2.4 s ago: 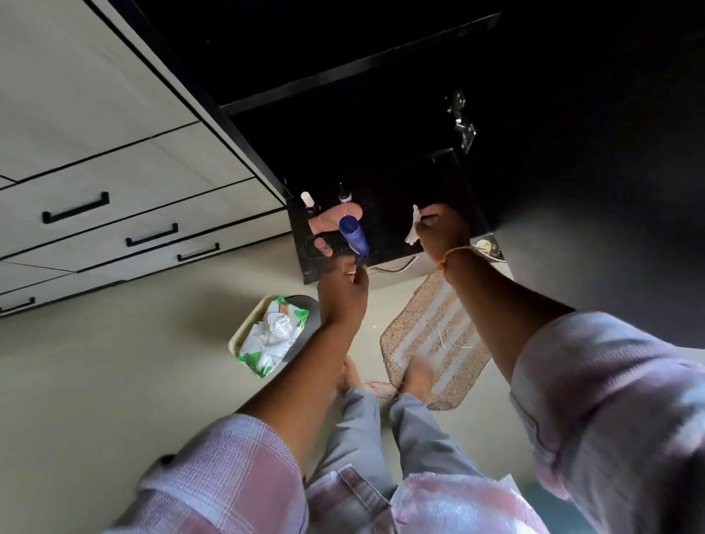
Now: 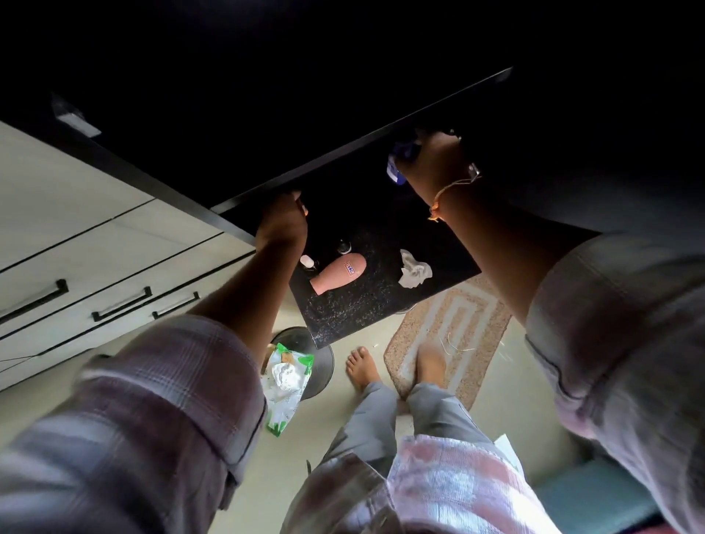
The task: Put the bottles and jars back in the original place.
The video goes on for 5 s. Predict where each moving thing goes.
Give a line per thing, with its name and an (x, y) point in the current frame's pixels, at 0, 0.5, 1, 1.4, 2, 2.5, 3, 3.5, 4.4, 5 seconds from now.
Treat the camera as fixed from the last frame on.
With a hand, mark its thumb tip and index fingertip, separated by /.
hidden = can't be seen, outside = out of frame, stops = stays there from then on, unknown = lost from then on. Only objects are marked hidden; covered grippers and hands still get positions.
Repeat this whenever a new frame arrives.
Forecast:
nail polish bottle with white cap: (310, 264) (310, 264) (310, 264) (310, 264) (307, 258) (305, 240) (265, 82) (247, 81) (254, 98) (254, 98)
small dark bottle with white label: (344, 246) (344, 246) (344, 246) (344, 246) (345, 241) (379, 233) (409, 58) (407, 38) stops
right hand: (397, 152)/(411, 149) (394, 146)/(406, 144) (390, 170)/(427, 146) (339, 245)/(340, 216) (345, 238)/(339, 227) (383, 223)/(388, 208) (418, 27)/(423, 6) (412, 7)/outside (419, 235)/(402, 230) (408, 289)/(404, 265)

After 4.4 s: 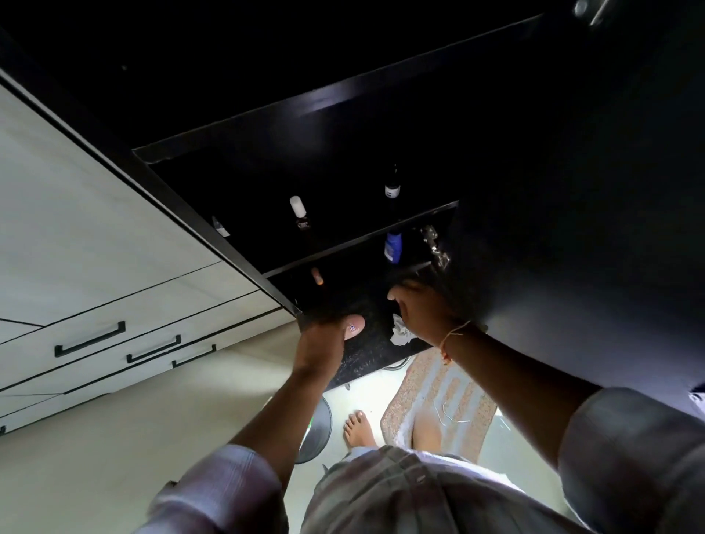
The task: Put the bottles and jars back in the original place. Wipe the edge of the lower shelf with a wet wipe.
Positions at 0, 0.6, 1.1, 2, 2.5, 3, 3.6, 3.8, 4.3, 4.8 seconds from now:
pink lotion bottle: (347, 328) (346, 328) (363, 305) (317, 16) (314, 22) (311, 19) (303, 20) (303, 20) hidden hidden
crumpled white wet wipe: (401, 331) (401, 331) (401, 331) (401, 331) (401, 331) (401, 331) (401, 331) (401, 331) (401, 333) (381, 332)
left hand: (350, 327)/(349, 319) (342, 345)/(339, 320) (365, 326)/(353, 296) (316, 51)/outside (321, 28)/outside (329, 13)/outside (354, 281)/(363, 277) (341, 330)/(346, 316) (343, 376)/(324, 352) (332, 383)/(318, 356)
right hand: (402, 302)/(391, 298) (394, 343)/(393, 325) (382, 308)/(387, 282) (410, 47)/(415, 7) (411, 78)/(410, 46) (416, 99)/(414, 72) (421, 232)/(422, 250) (428, 285)/(416, 289) (405, 347)/(404, 326) (384, 336)/(383, 335)

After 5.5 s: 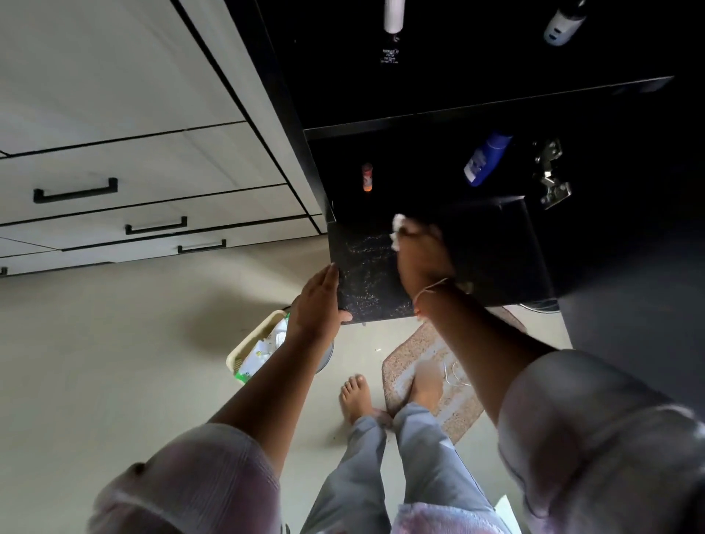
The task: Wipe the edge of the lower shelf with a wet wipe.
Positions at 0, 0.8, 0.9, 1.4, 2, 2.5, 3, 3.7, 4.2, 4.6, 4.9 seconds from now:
crumpled white wet wipe: (398, 231) (322, 248) (323, 250) (323, 250) (411, 249) (414, 269) (370, 310) (408, 303) (375, 311) (536, 276) (454, 258)
left hand: (349, 315)/(336, 264) (348, 312)/(327, 257) (348, 313)/(327, 258) (348, 314)/(327, 258) (351, 312)/(331, 261) (330, 315)/(312, 284) (319, 302)/(317, 304) (364, 318)/(354, 280) (379, 353)/(359, 286) (377, 345)/(360, 286) (379, 338)/(361, 284)
right hand: (405, 239)/(400, 230) (321, 252)/(320, 248) (320, 254)/(320, 248) (330, 255)/(326, 243) (429, 254)/(418, 252) (435, 276)/(420, 268) (400, 321)/(373, 308) (418, 318)/(404, 301) (389, 330)/(374, 308) (521, 284)/(522, 298) (455, 290)/(458, 263)

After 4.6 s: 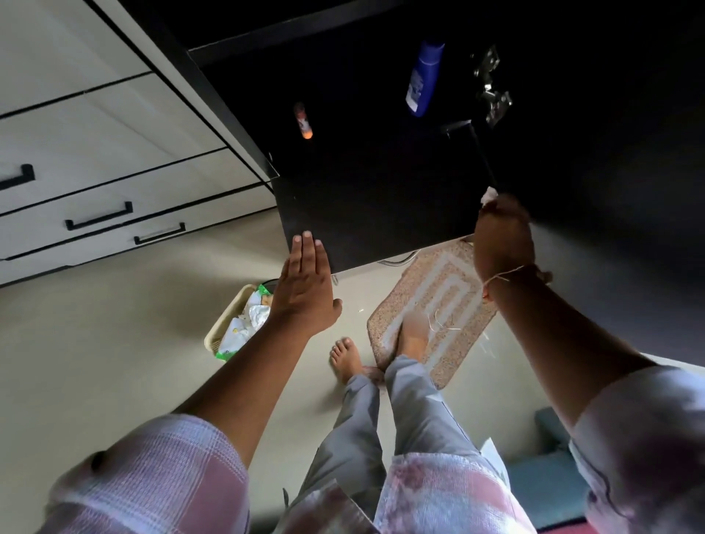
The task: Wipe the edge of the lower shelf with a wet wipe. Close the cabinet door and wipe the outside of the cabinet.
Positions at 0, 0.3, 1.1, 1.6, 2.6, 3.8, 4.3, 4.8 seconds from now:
crumpled white wet wipe: (489, 197) (404, 193) (453, 138) (285, 225) (314, 259) (554, 352) (652, 388) (510, 411)
dark cabinet door with mirror: (617, 187) (617, 187) (617, 187) (617, 187) (617, 187) (617, 187) outside (563, 10)
left hand: (342, 295)/(315, 237) (343, 287)/(317, 236) (331, 280)/(311, 235) (280, 283)/(266, 241) (273, 262)/(288, 225) (386, 299)/(386, 305) (575, 397)/(550, 343) (503, 384)/(482, 410)
right hand: (478, 210)/(481, 225) (412, 226)/(412, 199) (448, 163)/(456, 154) (314, 228)/(292, 221) (324, 279)/(315, 263) (545, 353)/(550, 348) (655, 391)/(644, 365) (527, 415)/(488, 361)

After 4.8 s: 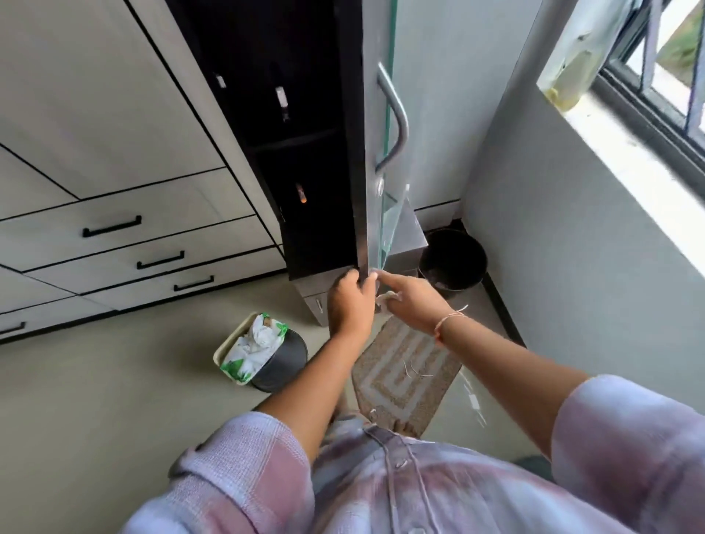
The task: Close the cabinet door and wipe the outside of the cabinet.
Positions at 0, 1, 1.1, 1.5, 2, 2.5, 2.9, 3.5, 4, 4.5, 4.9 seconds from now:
crumpled white wet wipe: (386, 299) (316, 225) (318, 224) (315, 215) (337, 211) (403, 230) (413, 206) (403, 211) (395, 225) (424, 195) (398, 219)
dark cabinet door with mirror: (372, 132) (337, 106) (334, 104) (343, 103) (331, 100) (315, 166) stops
right hand: (393, 299)/(373, 273) (315, 224)/(329, 208) (321, 222)/(330, 212) (322, 214)/(320, 211) (342, 211)/(343, 213) (410, 240)/(404, 236) (419, 222)/(415, 221) (410, 229)/(403, 221) (404, 242)/(398, 233) (430, 208)/(428, 206) (406, 233)/(399, 231)

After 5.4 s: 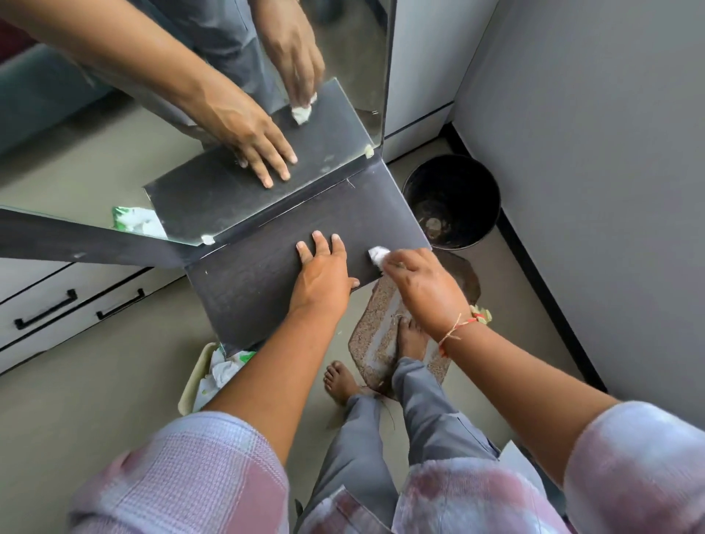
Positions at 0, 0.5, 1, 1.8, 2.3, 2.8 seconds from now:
crumpled white wet wipe: (379, 257) (302, 211) (205, 333) (435, 274) (508, 207) (482, 209)
left hand: (353, 277)/(331, 231) (249, 309)/(255, 275) (169, 367)/(176, 323) (376, 297)/(379, 293) (485, 216)/(485, 199) (473, 217)/(468, 203)
right hand: (396, 275)/(383, 257) (315, 229)/(312, 230) (220, 343)/(214, 330) (450, 281)/(438, 290) (511, 210)/(505, 208) (510, 206)/(509, 202)

